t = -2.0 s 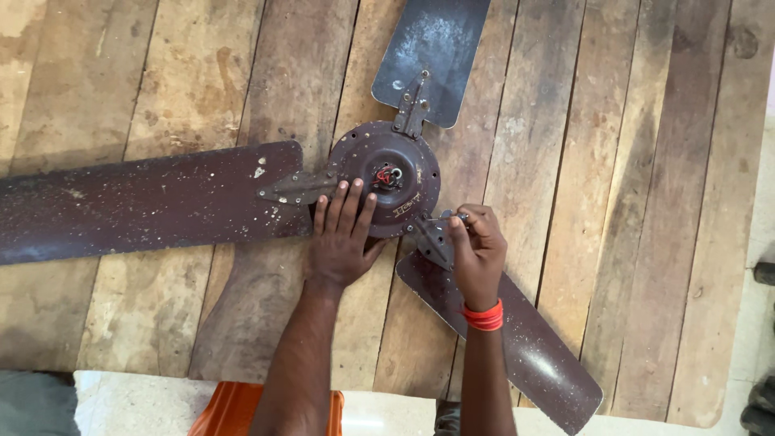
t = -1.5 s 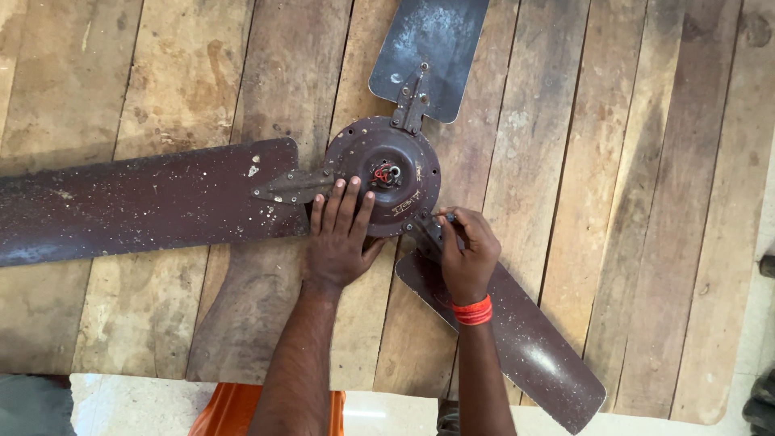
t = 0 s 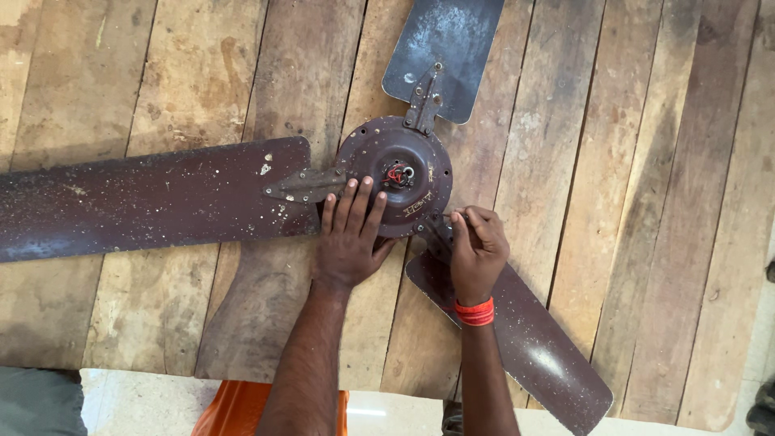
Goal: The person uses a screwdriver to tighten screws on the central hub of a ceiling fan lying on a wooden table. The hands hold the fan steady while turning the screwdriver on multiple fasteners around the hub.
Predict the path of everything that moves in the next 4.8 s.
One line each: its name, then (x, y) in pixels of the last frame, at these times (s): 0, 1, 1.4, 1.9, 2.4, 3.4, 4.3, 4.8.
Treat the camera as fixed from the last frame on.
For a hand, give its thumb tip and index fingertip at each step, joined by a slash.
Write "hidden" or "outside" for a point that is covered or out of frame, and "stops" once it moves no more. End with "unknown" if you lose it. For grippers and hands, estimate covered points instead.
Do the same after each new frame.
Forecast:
small screwdriver: (458, 217) (454, 216) (456, 217) (461, 219) (451, 218) (455, 218) (448, 231) (446, 231)
right hand: (455, 215)/(459, 207) (450, 216)/(455, 207) (453, 216)/(457, 213) (459, 216)/(460, 213) (453, 217)/(452, 209) (453, 226)/(457, 216) (435, 233)/(448, 221) (430, 226)/(443, 222)

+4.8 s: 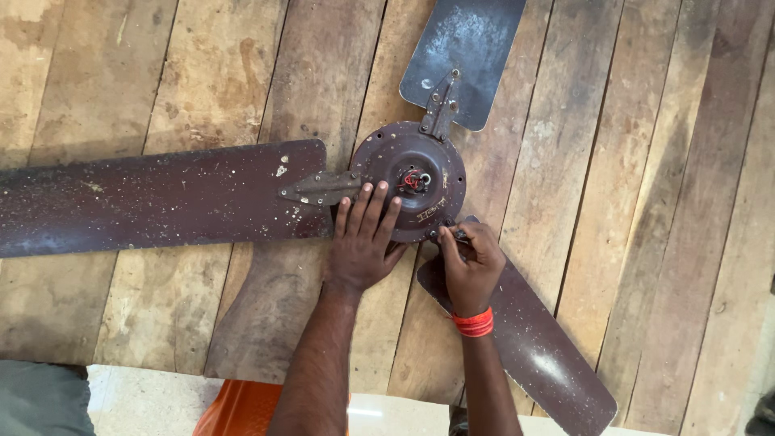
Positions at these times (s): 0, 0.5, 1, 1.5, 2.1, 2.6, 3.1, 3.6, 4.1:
small screwdriver: (458, 234) (454, 235) (453, 245) (454, 238) (457, 235) (461, 231) (463, 230) (452, 236) (483, 222)
right hand: (443, 228)/(455, 224) (447, 237)/(448, 223) (437, 233)/(445, 219) (448, 237)/(448, 225) (447, 236)/(453, 226) (451, 229)/(460, 226) (460, 231)/(462, 226) (440, 231)/(446, 227) (477, 223)/(479, 219)

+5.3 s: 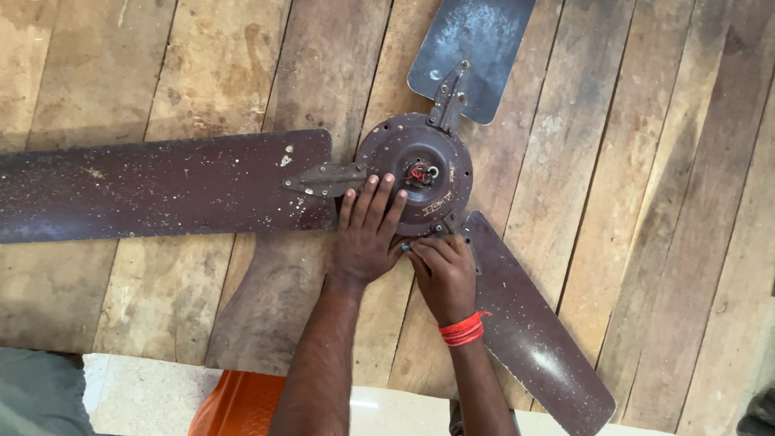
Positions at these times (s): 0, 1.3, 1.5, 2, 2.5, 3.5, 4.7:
small screwdriver: (414, 246) (462, 234) (465, 235) (466, 235) (465, 233) (467, 241) (472, 241)
right hand: (410, 253)/(414, 245) (455, 237)/(467, 239) (460, 234)/(470, 239) (458, 235)/(469, 237) (464, 235)/(470, 235) (464, 242)/(472, 247) (461, 241)/(473, 240)

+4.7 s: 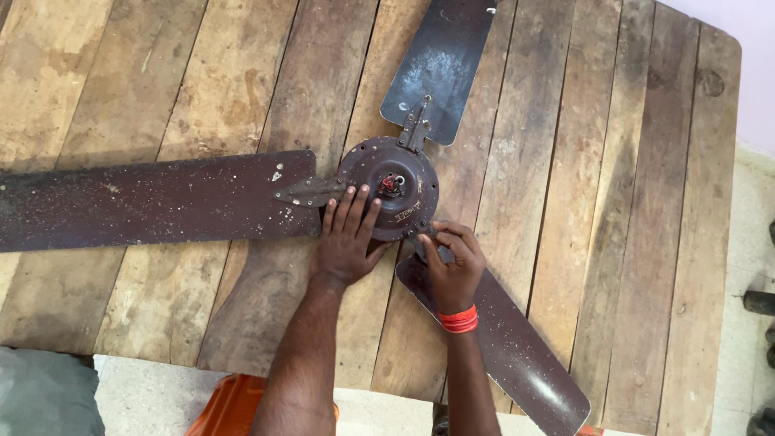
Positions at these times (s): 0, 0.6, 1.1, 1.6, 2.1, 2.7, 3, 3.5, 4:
small screwdriver: (434, 236) (445, 227) (439, 230) (441, 230) (439, 228) (440, 226) (440, 225) (436, 223) (432, 220)
right hand: (424, 237)/(434, 234) (448, 232)/(455, 234) (436, 232)/(447, 235) (440, 229)/(452, 233) (442, 229)/(446, 231) (438, 224)/(441, 220) (440, 225)/(446, 237) (438, 232)/(430, 229) (433, 229)/(437, 228)

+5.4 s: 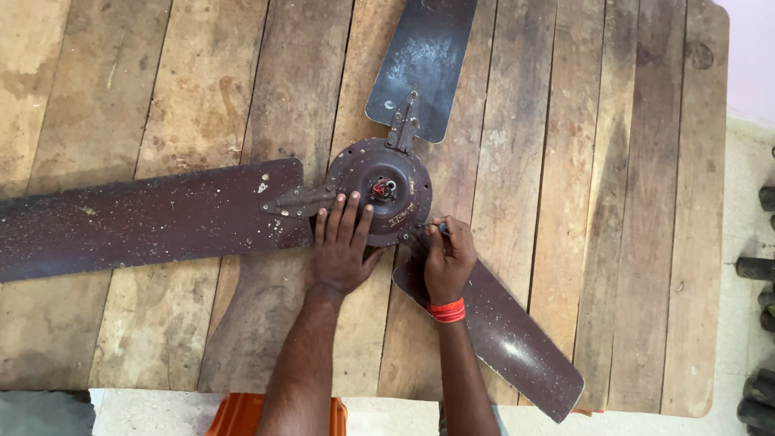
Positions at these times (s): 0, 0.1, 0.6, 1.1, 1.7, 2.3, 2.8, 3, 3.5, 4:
right hand: (434, 228)/(442, 213) (436, 229)/(444, 212) (434, 224)/(440, 217) (439, 223)/(447, 219) (428, 228)/(438, 216) (436, 232)/(438, 226) (428, 228)/(432, 228) (432, 229)/(434, 225) (431, 231)/(430, 227) (437, 229)/(446, 214)

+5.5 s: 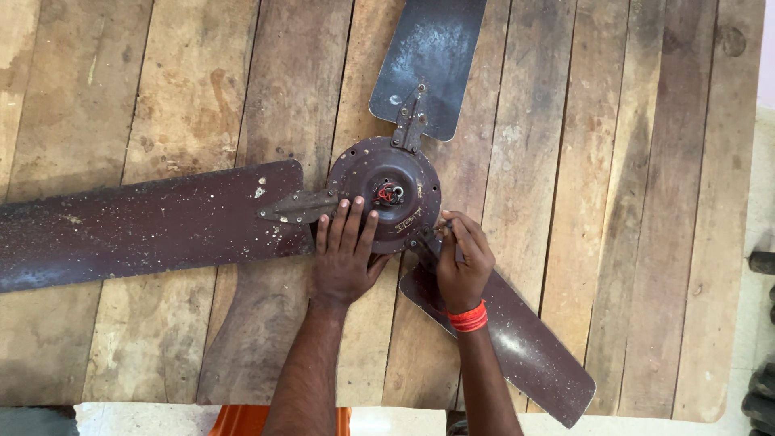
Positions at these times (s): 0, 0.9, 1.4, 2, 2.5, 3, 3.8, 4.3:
small screwdriver: (444, 225) (444, 231) (433, 238) (435, 241) (434, 239) (429, 238) (432, 235) (423, 253)
left hand: (392, 254)/(372, 211) (402, 285)/(409, 237) (398, 260)/(412, 213) (393, 253)/(416, 215) (396, 251)/(417, 215) (395, 251)/(414, 214) (394, 255)/(413, 216) (395, 281)/(406, 226)
right hand: (448, 227)/(448, 217) (433, 227)/(444, 223) (429, 237)/(434, 232) (433, 241)/(448, 223) (431, 237)/(441, 233) (433, 241)/(435, 233) (438, 239)/(439, 236) (421, 257)/(427, 254)

